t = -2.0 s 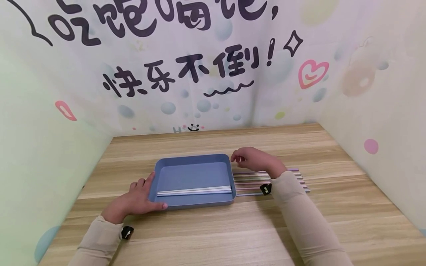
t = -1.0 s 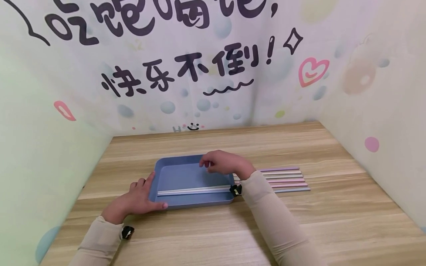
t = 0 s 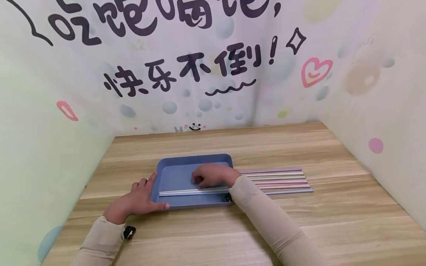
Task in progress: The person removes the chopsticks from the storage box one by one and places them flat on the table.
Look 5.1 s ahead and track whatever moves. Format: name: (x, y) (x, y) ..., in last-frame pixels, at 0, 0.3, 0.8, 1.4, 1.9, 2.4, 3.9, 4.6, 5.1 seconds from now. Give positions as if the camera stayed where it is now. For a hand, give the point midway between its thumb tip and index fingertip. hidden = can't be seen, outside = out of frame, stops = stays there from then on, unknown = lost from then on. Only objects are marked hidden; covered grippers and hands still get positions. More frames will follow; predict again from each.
pale green chopstick: (196, 189) (196, 190) (195, 188) (195, 186) (195, 184) (195, 183) (207, 168) (239, 163) (257, 162)
right hand: (196, 186) (196, 187) (195, 186) (194, 186) (194, 185) (193, 183) (208, 166) (238, 161) (256, 160)

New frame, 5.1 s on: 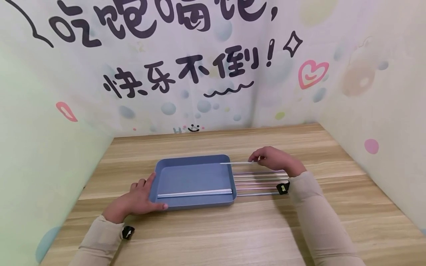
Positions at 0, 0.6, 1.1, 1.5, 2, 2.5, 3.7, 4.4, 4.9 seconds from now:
pale green chopstick: (254, 163) (266, 165) stops
right hand: (254, 161) (264, 165) (263, 167) (263, 168) (263, 167) (248, 162) (205, 170) (193, 185) (193, 190)

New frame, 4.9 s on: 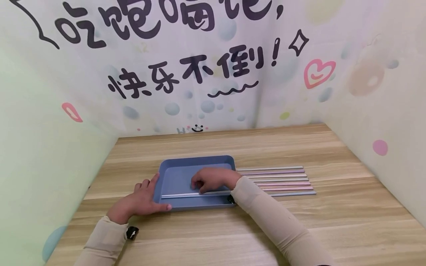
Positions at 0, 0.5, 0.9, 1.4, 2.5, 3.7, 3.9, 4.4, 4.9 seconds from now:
pale pink chopstick: (198, 194) (199, 193) (200, 188) (199, 187) (198, 183) (243, 160) (254, 159) (267, 162) (268, 163)
right hand: (197, 191) (197, 191) (197, 189) (196, 187) (196, 182) (241, 160) (252, 158) (266, 162) (266, 164)

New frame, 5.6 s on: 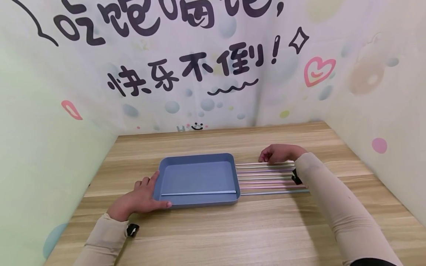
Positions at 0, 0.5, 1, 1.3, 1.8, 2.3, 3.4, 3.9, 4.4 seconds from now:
right hand: (266, 164) (251, 157) (226, 163) (212, 171) (199, 181) (195, 188) (196, 192) (196, 191) (197, 188)

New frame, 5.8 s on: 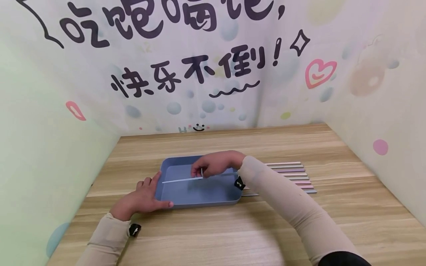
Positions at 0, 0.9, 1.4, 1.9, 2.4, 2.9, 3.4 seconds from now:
light blue chopstick: (200, 178) (235, 166) (257, 162) (267, 159) stops
right hand: (199, 177) (232, 165) (254, 161) (264, 159) stops

